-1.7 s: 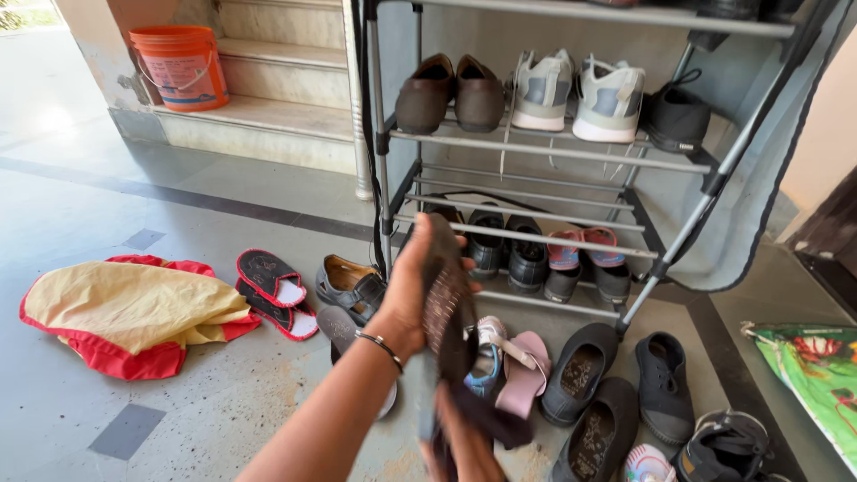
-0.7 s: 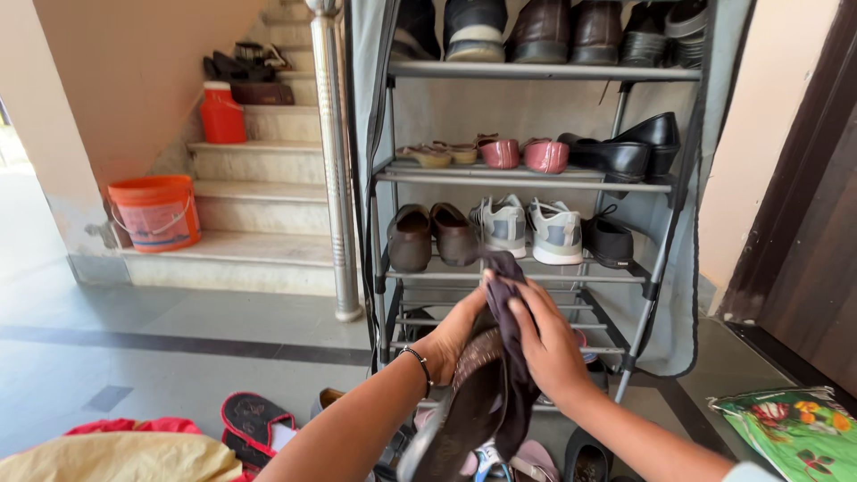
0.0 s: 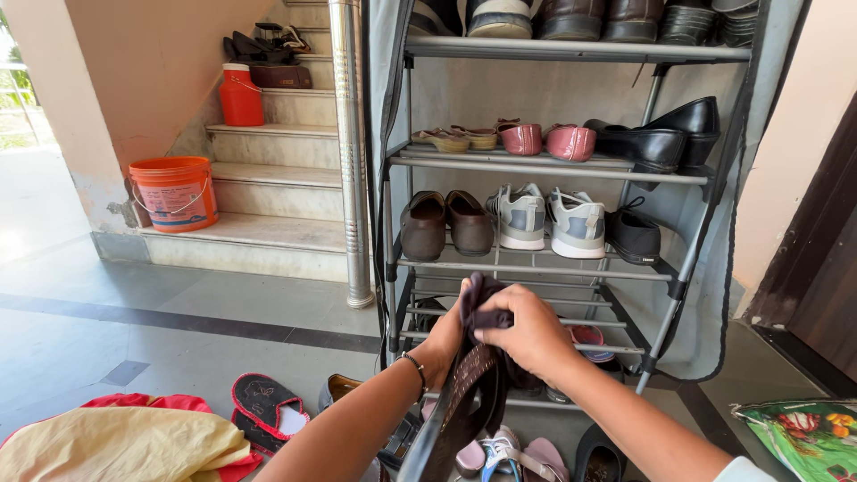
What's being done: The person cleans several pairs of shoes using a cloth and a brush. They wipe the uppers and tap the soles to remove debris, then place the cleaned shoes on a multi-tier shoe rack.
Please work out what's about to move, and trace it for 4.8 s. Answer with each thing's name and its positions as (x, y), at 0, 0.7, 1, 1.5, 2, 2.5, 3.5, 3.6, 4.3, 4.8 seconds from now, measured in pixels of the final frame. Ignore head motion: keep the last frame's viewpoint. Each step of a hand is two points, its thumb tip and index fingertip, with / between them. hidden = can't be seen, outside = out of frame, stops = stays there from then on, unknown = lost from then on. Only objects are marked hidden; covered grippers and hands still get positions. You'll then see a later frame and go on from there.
brown flip-flop with woven strap: (455, 402) (478, 414) (462, 400) (454, 398) (456, 377) (472, 351) (394, 318) (385, 313) (540, 308) (613, 314)
dark purple cloth: (487, 335) (535, 390) (535, 360) (518, 429) (482, 365) (512, 348) (440, 416) (431, 414) (589, 418) (620, 384)
left hand: (465, 281)/(500, 311) (483, 299)/(531, 340) (489, 292)/(528, 342) (472, 290)/(488, 326) (458, 273)/(464, 303) (454, 250)/(476, 275) (323, 228)/(355, 246) (311, 232)/(346, 252) (453, 288)/(487, 307) (529, 286)/(553, 308)
right hand: (480, 337)/(486, 316) (504, 347)/(511, 329) (524, 319)/(536, 310) (506, 392)/(501, 373) (465, 417)/(461, 394) (479, 352)/(477, 319) (421, 354)/(427, 353) (410, 360)/(417, 360) (556, 331)/(588, 353) (597, 329)/(634, 333)

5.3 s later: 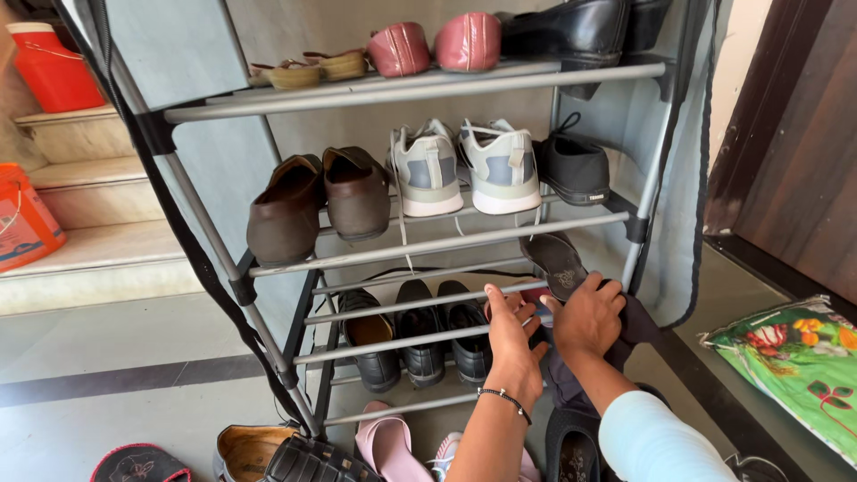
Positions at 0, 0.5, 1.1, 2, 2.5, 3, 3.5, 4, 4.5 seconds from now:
brown flip-flop with woven strap: (562, 270) (558, 271) (537, 305) stops
dark purple cloth: (603, 355) (555, 377) outside outside (216, 466) outside (330, 448) outside (269, 373)
left hand: (488, 291)/(519, 297) (494, 281)/(511, 306) (279, 429)/(285, 456) (198, 437)/(175, 481) (149, 317)/(242, 339) (173, 278)/(238, 288) (151, 359)/(150, 302) outside/(273, 394) outside/(122, 241)
right hand: (544, 304)/(592, 291) (540, 298)/(567, 280) outside/(281, 466) outside/(255, 471) (192, 415)/(228, 361) (136, 465)/(181, 388) (284, 330)/(298, 314) (316, 341)/(218, 371) outside/(212, 442)

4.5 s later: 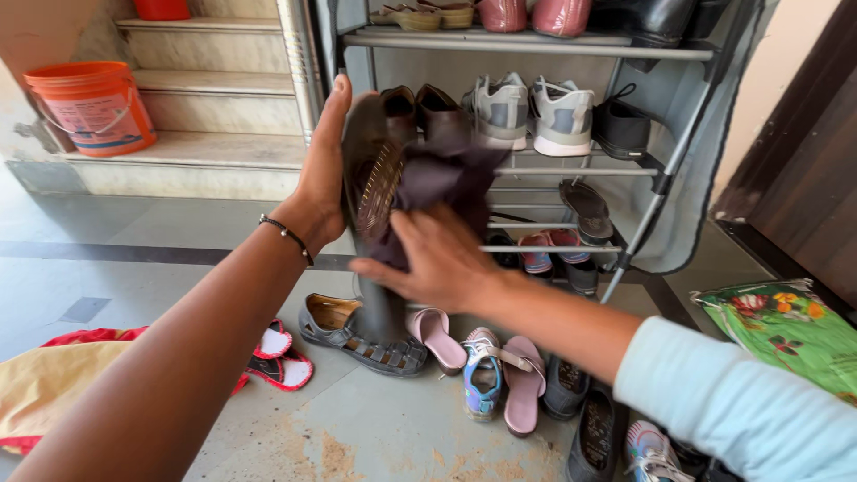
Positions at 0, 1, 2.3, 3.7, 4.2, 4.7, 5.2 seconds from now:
brown flip-flop with woven strap: (375, 208) (369, 210) (368, 236) (364, 216) (429, 250) (554, 219) (553, 206)
dark purple cloth: (449, 187) (437, 207) (421, 230) (507, 342) (505, 361) (588, 326) (572, 284)
left hand: (348, 94)/(378, 102) (376, 77)/(403, 106) (392, 109)/(402, 104) (305, 97)/(324, 110) (367, 159)/(378, 180) (469, 194)/(460, 211) (487, 223)/(480, 237)
right hand: (365, 263)/(400, 228) (349, 257)/(377, 164) (433, 169)/(430, 153) (455, 273)/(458, 258) (464, 301)/(463, 292) (552, 259)/(587, 263) (550, 233)/(585, 231)

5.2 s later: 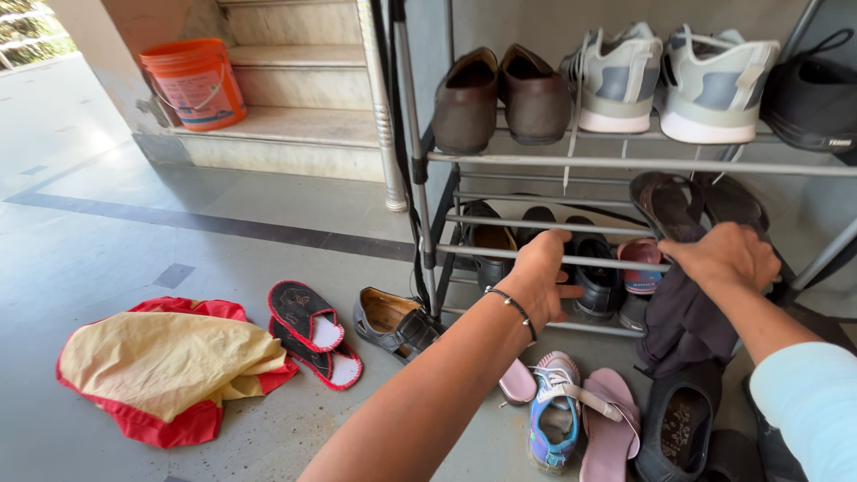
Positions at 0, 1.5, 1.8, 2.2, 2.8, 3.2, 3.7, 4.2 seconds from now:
dark purple cloth: (690, 321) (526, 294) (397, 293) (567, 387) outside (726, 398) (613, 313) (498, 291)
left hand: (567, 235)/(557, 251) (501, 225)/(510, 256) (400, 152)/(464, 190) (429, 194)/(452, 229) (588, 278)/(586, 286) (471, 219)/(481, 236) (455, 231)/(458, 243) (482, 255)/(469, 264)
right hand: (661, 247)/(717, 248) (533, 187)/(539, 201) (414, 249)/(417, 189) (552, 345)/(519, 304) (807, 417)/(726, 371) (731, 330)/(690, 288) (664, 237)/(661, 241) (512, 285)/(509, 301)

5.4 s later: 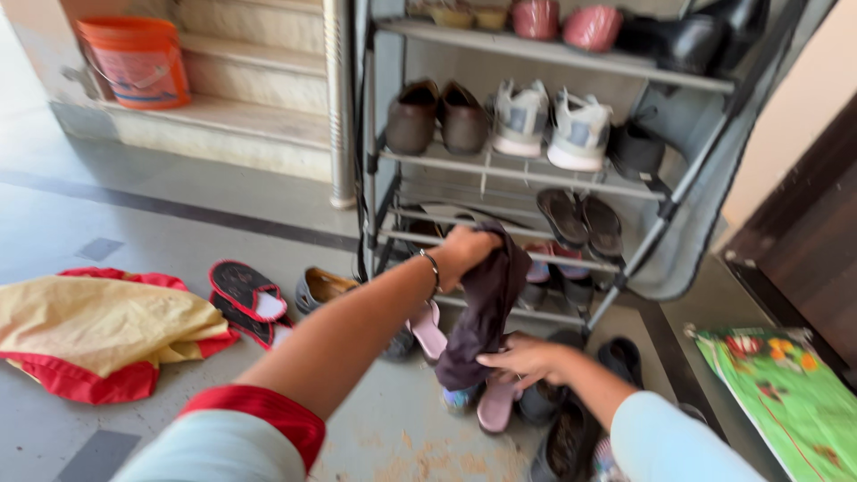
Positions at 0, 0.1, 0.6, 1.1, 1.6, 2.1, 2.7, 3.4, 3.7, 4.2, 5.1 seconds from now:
dark purple cloth: (482, 308) (494, 306) (487, 325) (481, 353) (485, 337) stops
black slip-on flat shoe: (565, 442) (565, 442) (565, 442) (584, 454) (576, 397) (460, 140) (358, 225) (351, 394) (368, 208) (337, 379) (339, 387)
black slip-on flat shoe: (546, 391) (546, 391) (546, 391) (546, 391) (546, 391) (546, 391) (546, 391) (546, 391) (546, 391) (546, 391) (564, 315)
left hand: (504, 246)/(493, 251) (504, 244)/(498, 252) (495, 278)/(505, 262) (493, 306)/(498, 297) (502, 266)/(487, 270) (182, 87)/(185, 90) (265, 146)/(271, 151) (292, 248)/(298, 248) (268, 215)/(274, 222) (263, 235)/(269, 232) (292, 250)/(295, 256)
right hand: (486, 357)/(491, 354) (514, 361)/(521, 357) (619, 413)/(625, 409) (553, 473)/(572, 460) (598, 376)/(598, 395) (460, 187)/(487, 162) (389, 309)/(391, 309) (407, 371)/(397, 371) (416, 279)/(422, 271) (364, 399)/(368, 391) (571, 330)/(582, 337)

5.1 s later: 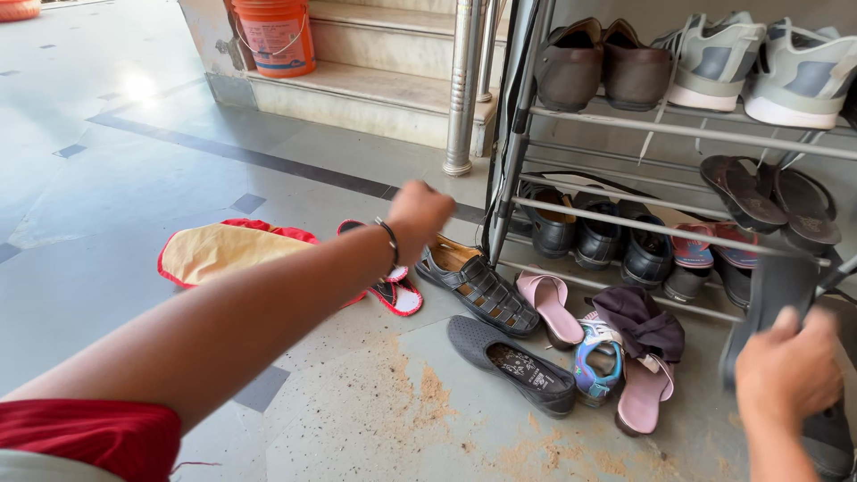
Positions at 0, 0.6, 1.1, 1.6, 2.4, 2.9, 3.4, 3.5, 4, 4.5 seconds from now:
dark purple cloth: (637, 321) (637, 321) (637, 321) (637, 321) (637, 321) (637, 321) (620, 299) (629, 306) (551, 271) (419, 361)
black slip-on flat shoe: (774, 301) (419, 327) (421, 337) (404, 350) (463, 224) (402, 352) (430, 367) (430, 367) (430, 367) hidden
left hand: (444, 204)/(444, 212) (372, 146)/(369, 150) (359, 188)/(359, 193) (347, 187)/(344, 182) (361, 217)/(360, 214) (367, 234)/(366, 234) (431, 267)/(431, 272) (432, 269)/(433, 276) (431, 283)/(429, 289) (401, 345)/(376, 328)
right hand: (781, 321)/(793, 331) (434, 328)/(432, 329) (431, 345)/(431, 347) (414, 357)/(406, 347) (450, 296)/(457, 285) (399, 364)/(408, 368) (607, 316)/(636, 295) (627, 330)/(649, 315) (584, 268)/(585, 268) (398, 398)/(420, 372)

